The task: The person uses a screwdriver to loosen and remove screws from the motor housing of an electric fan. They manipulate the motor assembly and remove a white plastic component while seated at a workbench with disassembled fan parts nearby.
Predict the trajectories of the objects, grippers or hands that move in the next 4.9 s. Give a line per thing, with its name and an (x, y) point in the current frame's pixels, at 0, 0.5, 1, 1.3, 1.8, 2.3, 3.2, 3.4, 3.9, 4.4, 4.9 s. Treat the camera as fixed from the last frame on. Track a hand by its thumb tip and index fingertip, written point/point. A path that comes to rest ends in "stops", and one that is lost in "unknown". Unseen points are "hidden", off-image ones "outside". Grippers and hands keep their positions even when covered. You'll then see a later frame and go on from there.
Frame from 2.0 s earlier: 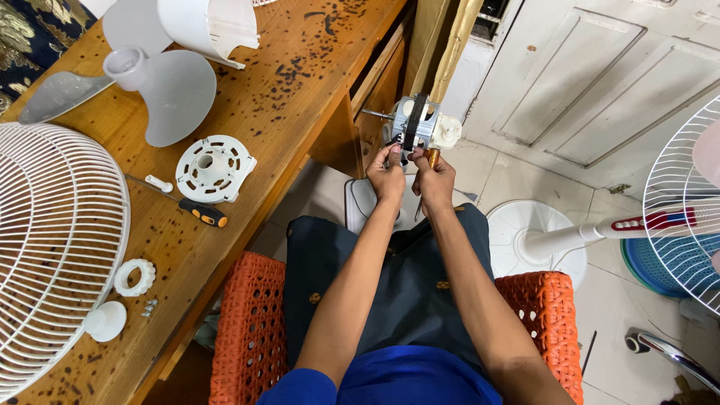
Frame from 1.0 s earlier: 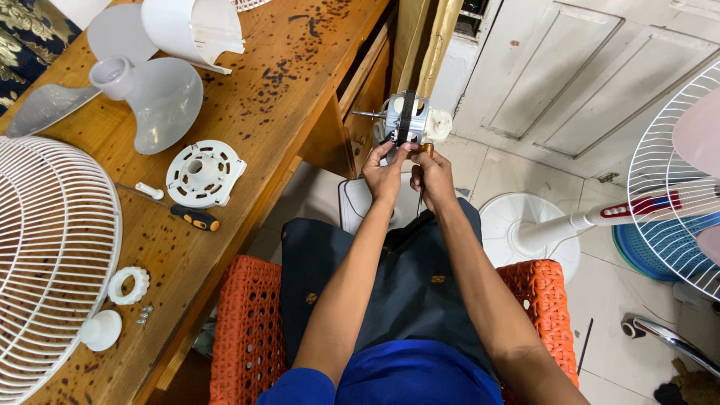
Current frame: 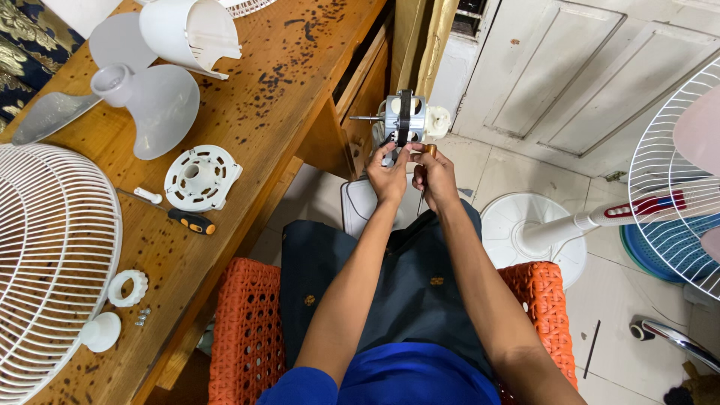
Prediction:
amber-handled screwdriver: (429, 165) (443, 157) (456, 145) (454, 143) (454, 142) (448, 143) (445, 140) (444, 139) (446, 141) stops
right hand: (419, 157)/(411, 147) (457, 141)/(438, 147) (477, 135)/(472, 136) (476, 130)/(469, 132) (475, 129)/(468, 133) (473, 139)/(474, 124) (467, 135)/(469, 123) (464, 129)/(461, 124) (466, 132)/(459, 130) stops

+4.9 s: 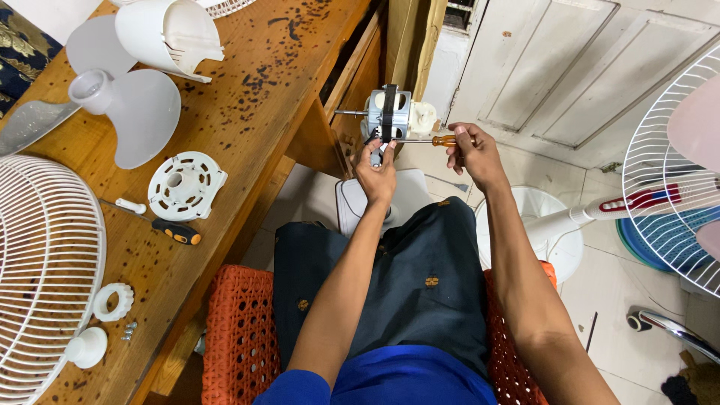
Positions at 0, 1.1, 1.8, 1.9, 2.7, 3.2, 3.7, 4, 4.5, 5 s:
right hand: (459, 130)/(449, 131) (458, 127)/(458, 126) (461, 126)/(455, 125) (458, 131)/(457, 120) (461, 124)/(456, 119) (459, 118)/(455, 121) (454, 131)/(450, 118) (456, 127)/(450, 115) (462, 133)/(451, 131) (460, 139)/(450, 140)

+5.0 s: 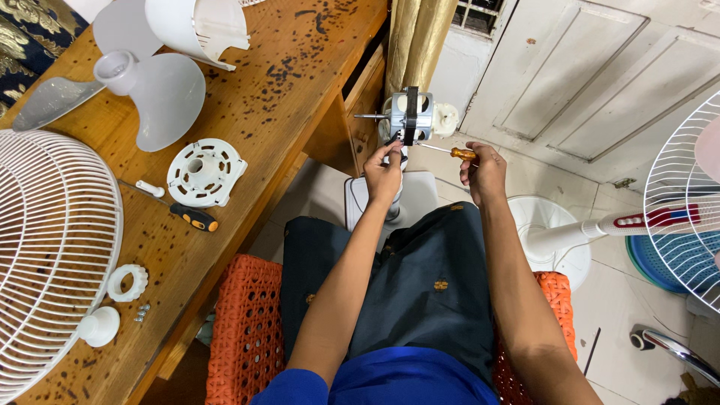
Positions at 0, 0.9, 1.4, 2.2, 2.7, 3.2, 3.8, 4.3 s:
amber-handled screwdriver: (456, 152) (427, 190) (424, 188) (414, 194) (415, 191) (415, 188) (410, 186) (416, 190)
right hand: (477, 146)/(466, 146) (422, 144)/(418, 146) (422, 143)/(420, 144) (404, 141)/(406, 142) (411, 146)/(406, 146) (410, 142)/(405, 144) (412, 144)/(409, 147) (418, 146)/(414, 146)

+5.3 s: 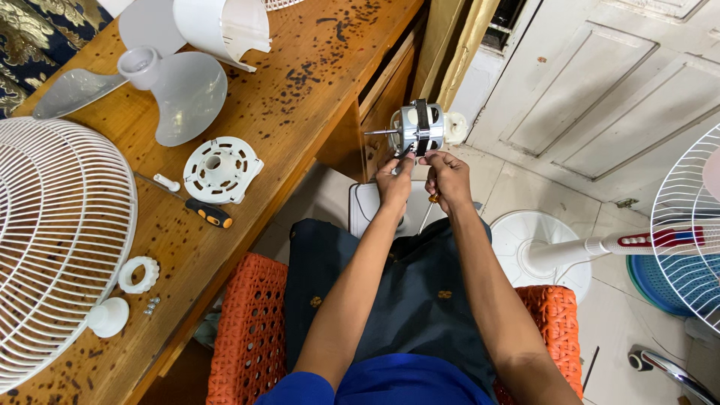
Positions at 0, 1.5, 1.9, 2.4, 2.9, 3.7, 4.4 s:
amber-handled screwdriver: (433, 199) (433, 197) (434, 198) (431, 203) (423, 201) (316, 131) (260, 142)
left hand: (411, 156)/(414, 159) (415, 155)/(414, 153) (415, 153)/(409, 149) (407, 163)/(404, 161) (381, 170)/(382, 167) (269, 167)/(275, 160) (272, 159)/(274, 155)
right hand: (432, 156)/(426, 157) (432, 155)/(429, 155) (434, 156)/(431, 155) (430, 159)/(424, 159) (429, 182)/(432, 161) (350, 112)/(348, 120) (273, 148)/(281, 140)

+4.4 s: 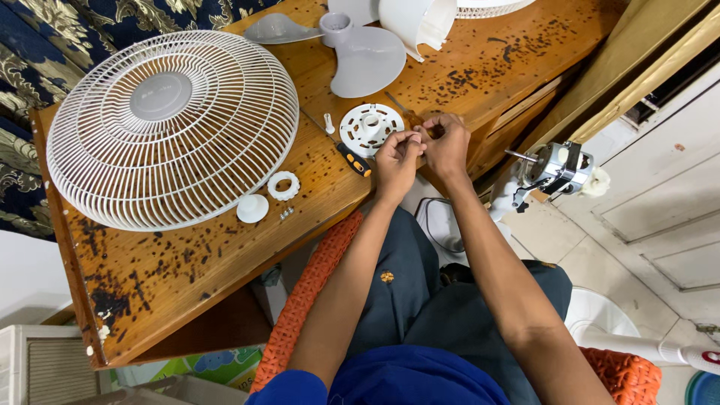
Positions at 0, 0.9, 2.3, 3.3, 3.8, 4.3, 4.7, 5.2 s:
silver fan motor assembly: (566, 168) (566, 168) (562, 161) (562, 158) (550, 162) stops
left hand: (416, 138)/(417, 135) (464, 180)/(467, 177) (523, 181)/(522, 184) (536, 199)/(535, 199) (523, 190)/(527, 192) (517, 196)/(520, 200) (516, 188)/(513, 182) (514, 181)/(511, 178)
right hand: (419, 129)/(430, 125) (467, 157)/(464, 151) (550, 189)/(545, 186) (547, 191)/(550, 187) (549, 201)/(545, 190) (551, 182)/(546, 186) (555, 181)/(541, 186) (551, 189)/(545, 187)

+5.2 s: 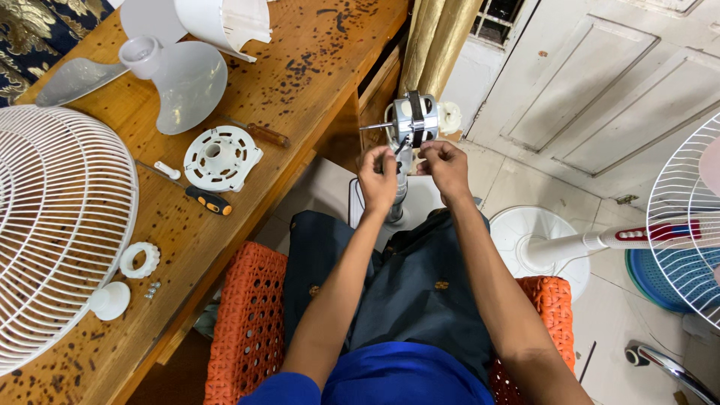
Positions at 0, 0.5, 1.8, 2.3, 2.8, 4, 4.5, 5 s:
silver fan motor assembly: (415, 119) (427, 125) stops
left hand: (391, 154)/(387, 151) (402, 171)/(400, 166) (411, 177)/(400, 151) (418, 167)/(395, 140) (416, 160)/(403, 144) (418, 156)/(401, 140) (416, 157)/(406, 148) (419, 156)/(407, 147)
right hand: (426, 149)/(422, 147) (444, 156)/(438, 153) (423, 165)/(416, 167) (420, 158)/(419, 165) (424, 162)/(423, 167) (437, 153)/(435, 152) stops

